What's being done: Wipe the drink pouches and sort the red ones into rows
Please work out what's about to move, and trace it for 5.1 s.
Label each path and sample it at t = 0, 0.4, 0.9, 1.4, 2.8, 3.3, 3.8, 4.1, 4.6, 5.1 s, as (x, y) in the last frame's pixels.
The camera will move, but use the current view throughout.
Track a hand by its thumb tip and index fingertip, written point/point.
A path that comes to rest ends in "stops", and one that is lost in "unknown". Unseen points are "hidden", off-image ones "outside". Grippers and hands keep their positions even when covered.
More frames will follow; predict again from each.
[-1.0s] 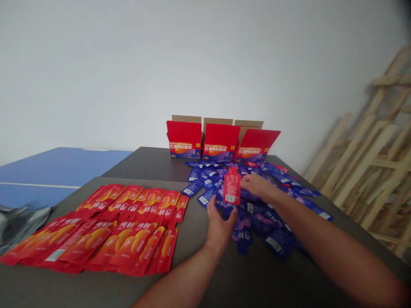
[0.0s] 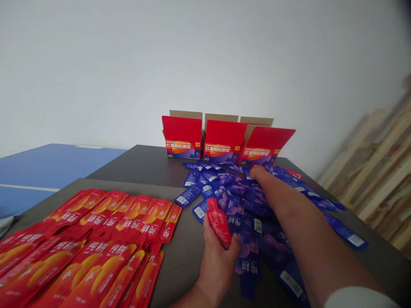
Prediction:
red drink pouch: (219, 224) (219, 223) (219, 217) (202, 209) (156, 213) (106, 231) hidden hidden hidden hidden
red drink pouch: hidden hidden (254, 184) (230, 221) (216, 219) (214, 221) (213, 223) (211, 236) (214, 248) (123, 199)
left hand: (232, 233)/(209, 211) (233, 234)/(210, 211) (233, 230)/(211, 207) (217, 214)/(199, 203) (162, 230)/(152, 203) (122, 244)/(109, 230) (120, 247)/(110, 234) (193, 260)/(207, 234) (204, 269)/(217, 229) (136, 205)/(117, 202)

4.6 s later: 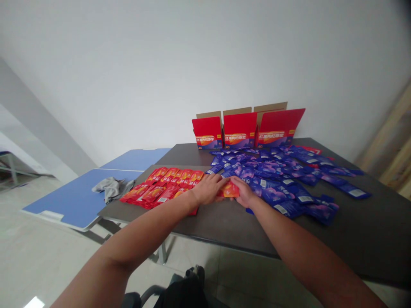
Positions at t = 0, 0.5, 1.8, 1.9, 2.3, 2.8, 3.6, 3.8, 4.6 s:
red drink pouch: (229, 190) (177, 170) hidden hidden hidden hidden hidden hidden hidden
pile of blue drink pouches: (273, 175) (273, 175) (273, 175) (273, 175) (273, 175) (266, 172) (259, 164) (255, 163) (246, 163)
left hand: (224, 199)/(231, 180) (185, 173)/(174, 173) (243, 184)/(244, 187) (243, 186)/(245, 188) (264, 220)/(263, 209) (259, 201)/(262, 197) (254, 198)/(252, 182) (253, 198)/(252, 186) (243, 193)/(247, 185)
right hand: (231, 179)/(229, 181) (230, 181)/(227, 181) (250, 172)/(253, 181) (253, 171)/(256, 181) (273, 165)/(274, 177) (301, 176)/(309, 180) (253, 178)/(275, 172) (248, 172)/(268, 167) (249, 169)/(256, 165)

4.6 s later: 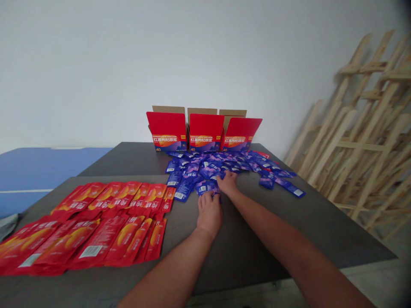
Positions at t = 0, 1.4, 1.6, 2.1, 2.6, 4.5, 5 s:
pile of blue drink pouches: (212, 169) (211, 166) (210, 167) (210, 167) (207, 165) (204, 166) (204, 166)
left hand: (216, 207)/(220, 197) (215, 210)/(219, 203) (215, 211)/(219, 203) (216, 210)/(220, 204) (216, 210)/(220, 204) (215, 212)/(221, 207) (216, 211)/(222, 207)
right hand: (218, 177)/(224, 172) (183, 186)/(180, 184) (181, 179)/(178, 176) (211, 190)/(205, 184) (195, 183)/(199, 171) (254, 163)/(262, 163) (246, 170)/(251, 167)

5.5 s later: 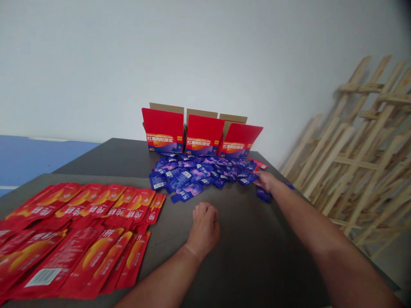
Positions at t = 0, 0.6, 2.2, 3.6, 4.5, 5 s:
red drink pouch: (256, 172) (259, 168) (216, 205) (211, 205) (144, 215) (53, 241)
red drink pouch: hidden hidden (260, 166) (226, 199) stops
left hand: (209, 224)/(216, 220) (209, 223)/(215, 219) (216, 212)/(214, 210) (218, 204)/(216, 197) (154, 191)/(157, 197) (91, 231)/(63, 231)
right hand: (253, 173)/(252, 172) (268, 161)/(267, 159) (265, 163)/(264, 164) (227, 188)/(219, 190) stops

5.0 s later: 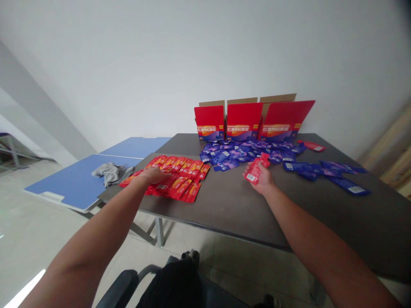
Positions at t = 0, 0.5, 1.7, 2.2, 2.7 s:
red drink pouch: (256, 169) (257, 169) (220, 163) (199, 163) (182, 163)
left hand: (173, 176)/(163, 175) (174, 166)/(167, 169) (218, 164)/(217, 164) unknown
right hand: (259, 160)/(252, 164) (259, 160)/(252, 164) (241, 174)/(240, 162) (242, 175)/(237, 168) (243, 174)/(236, 171)

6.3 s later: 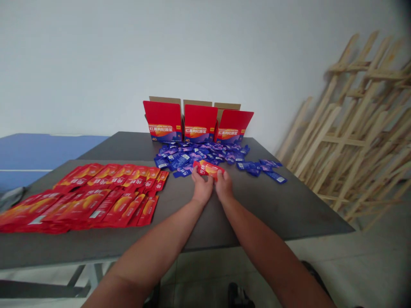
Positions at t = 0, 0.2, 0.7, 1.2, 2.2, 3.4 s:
red drink pouch: (208, 169) (211, 173) (212, 176) (127, 161) (109, 173) hidden
right hand: (220, 170)/(216, 171) (220, 168)/(216, 169) (212, 170)/(211, 167) (210, 173)/(205, 177) (210, 174)/(205, 178) (227, 167)/(225, 169)

